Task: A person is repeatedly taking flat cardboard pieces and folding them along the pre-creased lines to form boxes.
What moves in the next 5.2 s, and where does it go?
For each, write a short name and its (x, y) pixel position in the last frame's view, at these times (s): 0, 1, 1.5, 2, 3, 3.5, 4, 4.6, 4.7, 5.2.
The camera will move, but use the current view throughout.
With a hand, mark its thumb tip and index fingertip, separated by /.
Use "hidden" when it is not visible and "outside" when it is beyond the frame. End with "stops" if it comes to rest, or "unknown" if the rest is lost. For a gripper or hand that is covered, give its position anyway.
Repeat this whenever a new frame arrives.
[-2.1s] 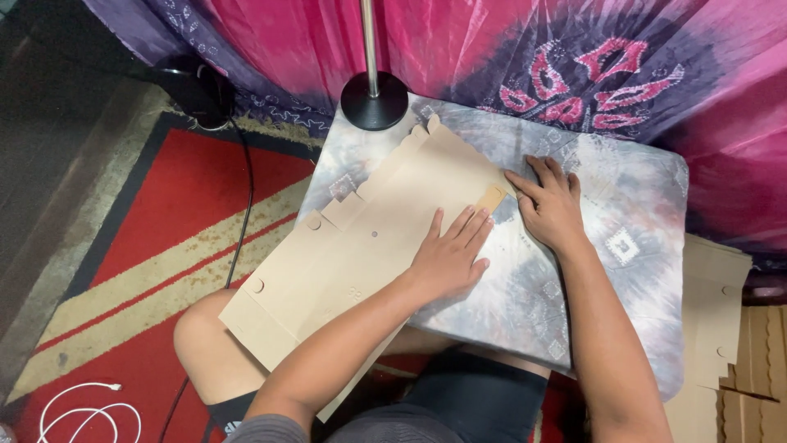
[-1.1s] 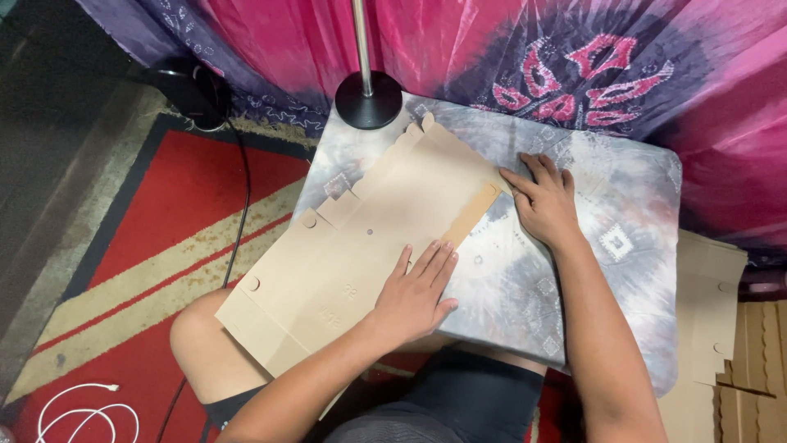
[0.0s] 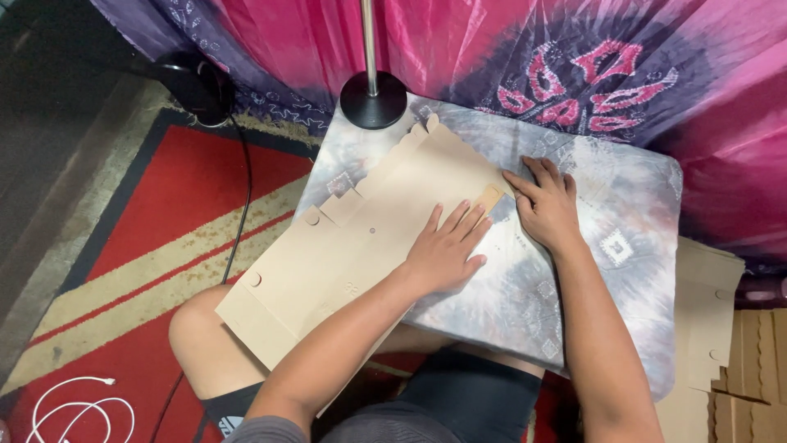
left hand: (484, 259)/(489, 222) (503, 232)/(507, 197) (460, 287)/(467, 247) (462, 288)/(464, 246) (448, 300)/(454, 254) (475, 280)/(476, 237) (500, 251)/(505, 213) (461, 314)/(470, 273) (462, 314)/(470, 273) (502, 244)/(503, 208)

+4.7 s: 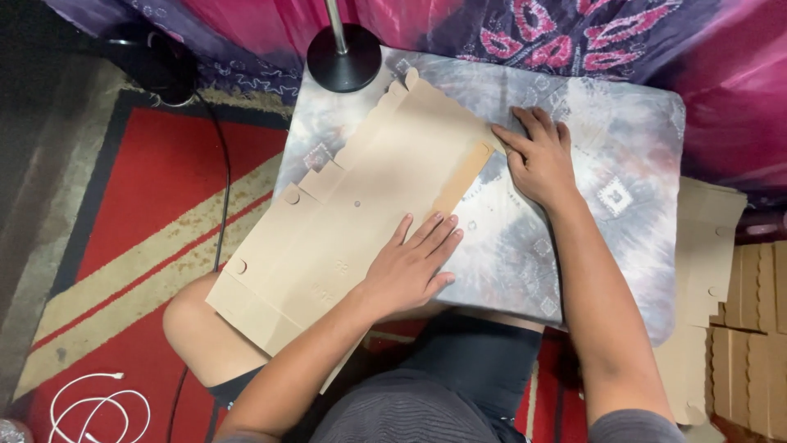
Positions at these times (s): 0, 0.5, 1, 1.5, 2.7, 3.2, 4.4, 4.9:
flat die-cut cardboard box blank: (348, 228) (349, 229) (350, 230) (351, 229) (356, 218) (362, 205) (352, 216) (351, 219)
left hand: (455, 278)/(461, 235) (492, 201)/(492, 162) (467, 260)/(464, 215) (481, 215)/(481, 173) (495, 209)/(494, 169) (488, 218)/(490, 177) (502, 182)/(502, 143) (471, 241)/(473, 199)
right hand: (510, 150)/(492, 128) (513, 152)/(495, 129) (512, 153)/(494, 132) (514, 153)/(497, 131) (510, 163)/(505, 134) (513, 152)/(511, 123) (510, 157)/(506, 129) (509, 157)/(504, 131)

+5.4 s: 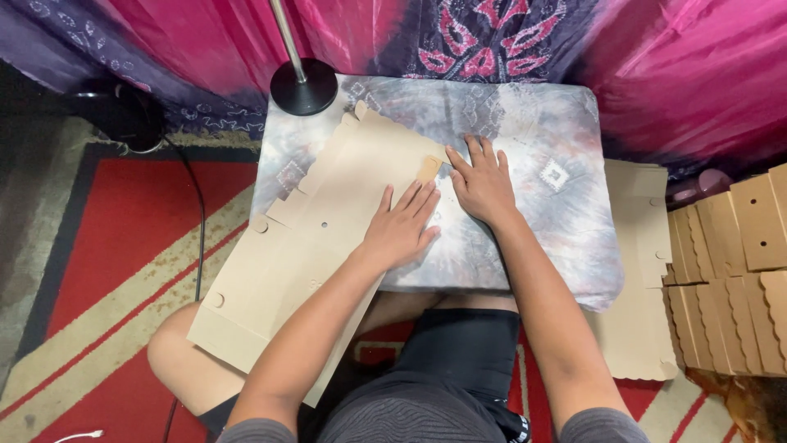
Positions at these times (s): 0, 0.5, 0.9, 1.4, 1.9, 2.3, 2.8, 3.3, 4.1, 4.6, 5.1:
left hand: (438, 229)/(437, 194) (437, 227)/(437, 192) (426, 266)/(421, 227) (446, 196)/(442, 164) (422, 253)/(420, 216) (429, 250)/(425, 212) (440, 205)/(439, 172) (412, 270)/(411, 233) (439, 214)/(438, 181) (422, 264)/(421, 228) (449, 203)/(448, 172)

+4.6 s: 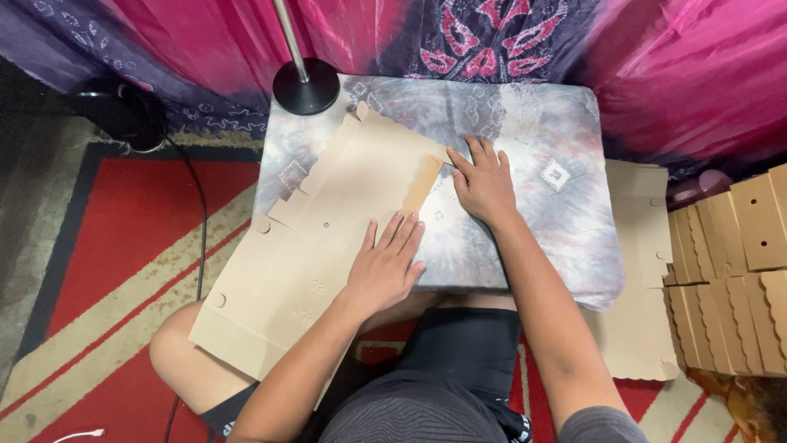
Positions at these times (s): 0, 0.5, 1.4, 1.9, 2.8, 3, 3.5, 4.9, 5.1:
left hand: (422, 264)/(422, 227) (449, 203)/(449, 172) (437, 251)/(435, 213) (446, 194)/(443, 162) (436, 227)/(433, 191) (449, 189)/(447, 157) (431, 221)/(435, 188) (412, 179)/(417, 151) (403, 167)/(405, 138)
right hand: (455, 171)/(448, 150) (456, 173)/(449, 150) (456, 173)/(449, 151) (455, 172)/(448, 149) (456, 170)/(447, 148) (455, 171)/(449, 148) (455, 170)/(451, 146) (435, 178)/(440, 147) (412, 201)/(419, 168)

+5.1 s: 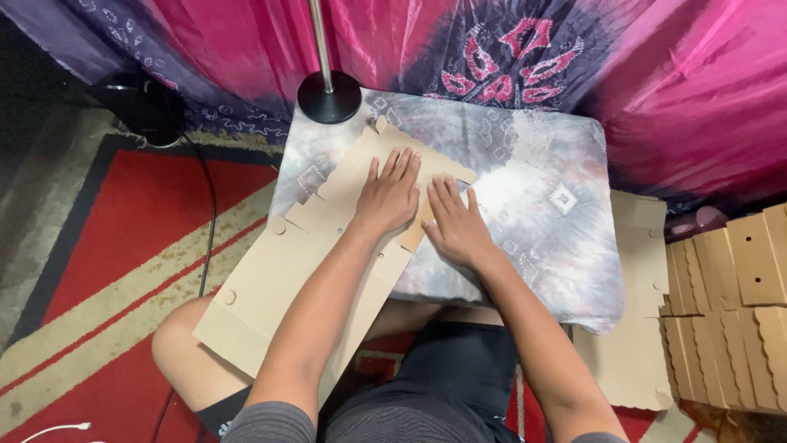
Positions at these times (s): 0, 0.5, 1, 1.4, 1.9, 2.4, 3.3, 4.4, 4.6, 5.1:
right hand: (422, 219)/(429, 188) (417, 232)/(417, 197) (418, 211)/(429, 180) (392, 239)/(409, 206) (429, 202)/(441, 174) (400, 274)/(411, 232) (411, 251)/(418, 211) (433, 201)/(436, 174) (421, 216)/(432, 185) (415, 277)/(408, 239)

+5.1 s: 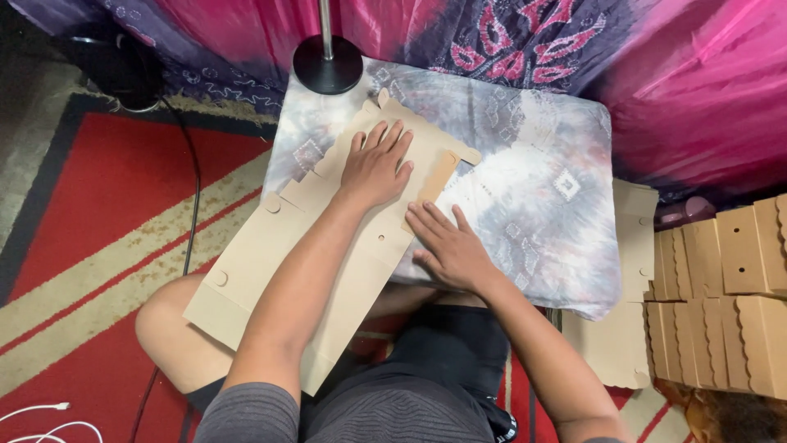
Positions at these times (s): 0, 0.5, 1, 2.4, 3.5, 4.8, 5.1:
right hand: (411, 254)/(406, 215) (432, 189)/(439, 158) (406, 261)/(402, 219) (428, 201)/(427, 168) (414, 244)/(408, 207) (423, 202)/(425, 168) (425, 188)/(434, 156)

